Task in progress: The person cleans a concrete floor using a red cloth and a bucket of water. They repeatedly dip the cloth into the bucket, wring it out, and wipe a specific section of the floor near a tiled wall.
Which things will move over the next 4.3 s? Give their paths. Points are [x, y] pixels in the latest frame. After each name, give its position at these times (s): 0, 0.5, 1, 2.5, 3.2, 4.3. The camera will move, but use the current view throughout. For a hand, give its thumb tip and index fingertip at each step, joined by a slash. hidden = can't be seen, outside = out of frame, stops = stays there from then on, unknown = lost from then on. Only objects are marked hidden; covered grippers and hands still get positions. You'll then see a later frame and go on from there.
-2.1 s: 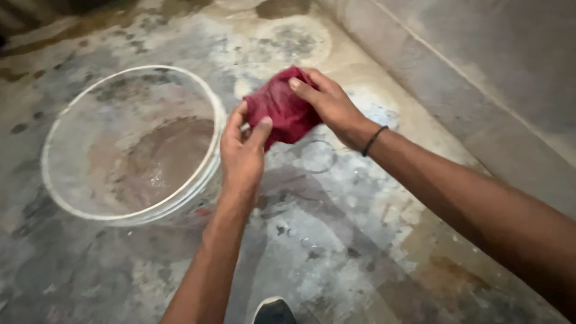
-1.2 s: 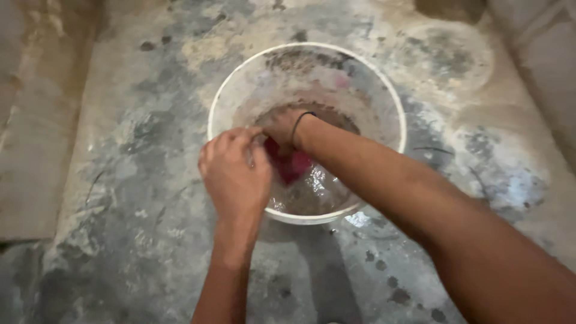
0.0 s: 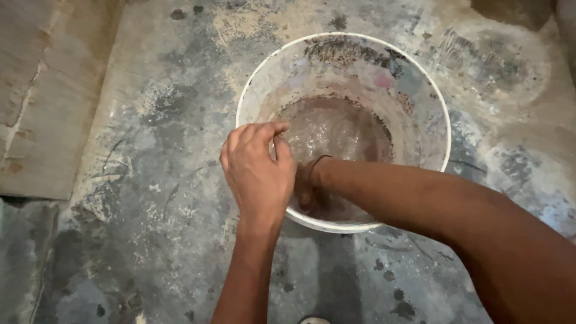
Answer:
red cloth: [308, 183] [314, 191] [306, 151] [420, 68] [454, 113] outside
left hand: [279, 139]/[284, 126] [279, 141]/[283, 128] [282, 124]/[277, 121] [347, 113]/[353, 98] [389, 106]/[389, 89] outside
right hand: [309, 204]/[306, 192] [307, 194]/[309, 184] [283, 144]/[275, 146] [385, 57]/[390, 90] [472, 56]/[453, 74] outside

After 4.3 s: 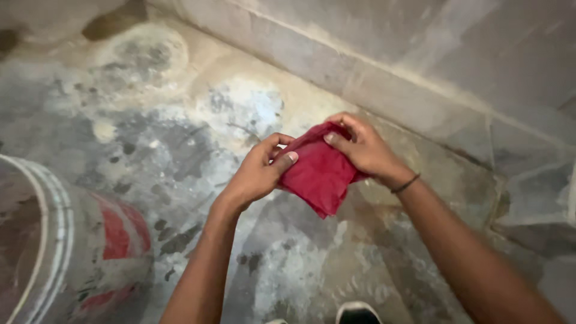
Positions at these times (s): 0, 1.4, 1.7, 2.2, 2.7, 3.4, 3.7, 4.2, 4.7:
red cloth: [320, 171] [368, 153] [356, 196] [363, 145] [353, 166] [349, 170] [359, 132] [347, 161] [344, 159]
left hand: [295, 159]/[299, 148] [286, 204]/[279, 180] [288, 203]/[282, 180] [288, 200]/[288, 179] [294, 193]/[290, 174] [297, 183]/[292, 161] [297, 182]/[293, 163] [296, 176]/[294, 157] [296, 176]/[294, 158]
right hand: [329, 141]/[324, 133] [364, 166]/[354, 144] [339, 227]/[339, 208] [346, 154]/[349, 143] [337, 184]/[339, 171] [331, 192]/[332, 178] [338, 150]/[344, 137] [334, 181]/[336, 161] [332, 179]/[335, 168]

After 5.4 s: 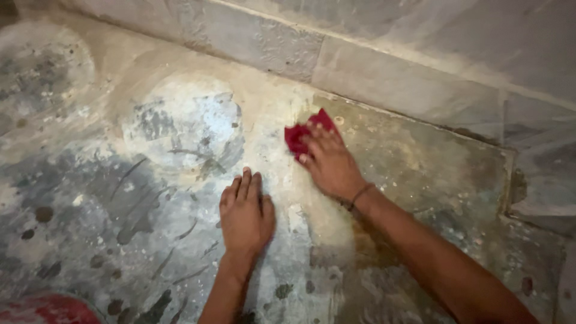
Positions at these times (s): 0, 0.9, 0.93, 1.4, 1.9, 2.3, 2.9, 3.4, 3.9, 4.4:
red cloth: [309, 134] [414, 136] [422, 136] [347, 115] [302, 117] [319, 102] [333, 119] [302, 170] [288, 140] [315, 169]
left hand: [267, 196]/[258, 172] [289, 182]/[280, 158] [290, 183]/[279, 158] [285, 181]/[277, 161] [283, 182]/[277, 160] [284, 183]/[275, 159] [280, 185]/[274, 159] [266, 197]/[261, 175] [243, 225]/[221, 195] [246, 225]/[225, 198]
right hand: [303, 157]/[307, 138] [404, 143]/[418, 127] [406, 143]/[421, 127] [329, 128]/[342, 115] [298, 134]/[303, 119] [295, 116]/[310, 104] [320, 132]/[329, 115] [296, 195]/[303, 178] [277, 162]/[274, 144] [309, 189]/[305, 169]

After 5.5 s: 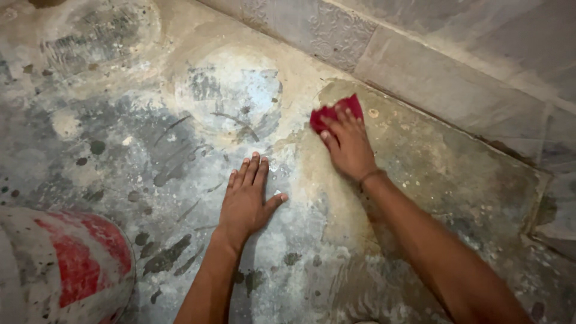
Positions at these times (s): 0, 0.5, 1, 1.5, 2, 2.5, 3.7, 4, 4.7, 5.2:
red cloth: [335, 114] [321, 135] [320, 136] [315, 102] [314, 155] [316, 167] [358, 164] [341, 185] [340, 188] [331, 220]
left hand: [286, 194]/[263, 158] [287, 195]/[263, 157] [286, 197]/[263, 157] [286, 196]/[263, 158] [285, 197]/[262, 158] [289, 195]/[269, 161] [333, 169]/[343, 147] [309, 169]/[317, 170] [303, 187]/[303, 148] [281, 193]/[267, 162]
right hand: [324, 133]/[324, 118] [311, 154]/[312, 132] [312, 158]/[312, 140] [305, 120]/[307, 100] [307, 179]/[303, 158] [315, 163]/[325, 153] [381, 156]/[378, 134] [387, 183]/[380, 186] [346, 186]/[346, 155] [342, 244]/[338, 217]

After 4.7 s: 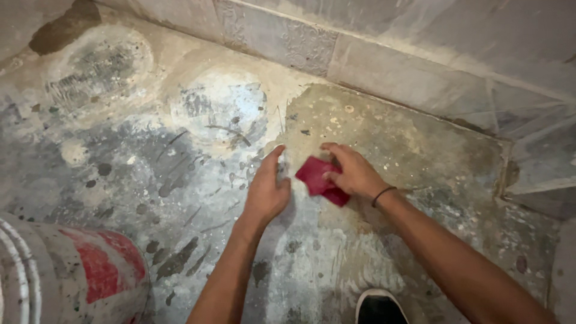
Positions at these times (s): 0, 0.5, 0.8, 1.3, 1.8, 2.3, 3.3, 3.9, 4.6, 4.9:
red cloth: [321, 179] [317, 210] [311, 154] [317, 209] [315, 187] [308, 215] [314, 206] [310, 156] [308, 157] [302, 218]
left hand: [286, 181]/[281, 146] [268, 190]/[253, 164] [267, 193]/[253, 168] stops
right hand: [327, 176]/[323, 149] [330, 230]/[323, 206] [321, 160]/[310, 142] [324, 238]/[316, 212] [320, 189]/[313, 167] [317, 235]/[307, 212] [305, 234]/[293, 215] [304, 181]/[295, 164] [300, 177]/[295, 161] [303, 246]/[289, 228]

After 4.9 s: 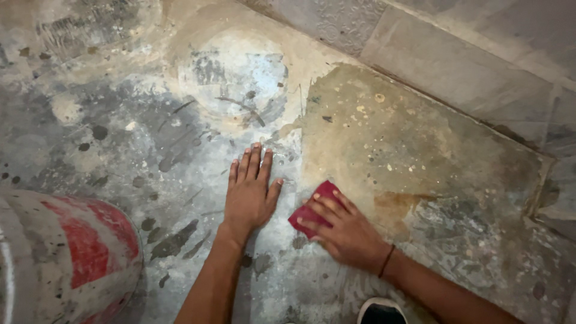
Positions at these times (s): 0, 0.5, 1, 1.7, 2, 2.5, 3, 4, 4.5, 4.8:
red cloth: [315, 210] [317, 164] [322, 125] [317, 173] [351, 137] [304, 192] [306, 156] [294, 182] [302, 154] [298, 158]
left hand: [280, 179]/[267, 149] [278, 179]/[267, 150] [278, 177]/[268, 149] [271, 168]/[266, 146] [269, 171]/[267, 151] [268, 176]/[258, 150] [267, 176]/[259, 152] [266, 175]/[259, 152] [262, 175]/[258, 155] [257, 174]/[258, 157]
right hand: [313, 239]/[300, 218] [308, 191]/[300, 169] [310, 145]/[308, 127] [310, 199]/[304, 177] [338, 155]/[334, 132] [307, 220]/[291, 202] [301, 180]/[286, 160] [291, 210]/[274, 191] [294, 182]/[283, 160] [296, 183]/[282, 162]

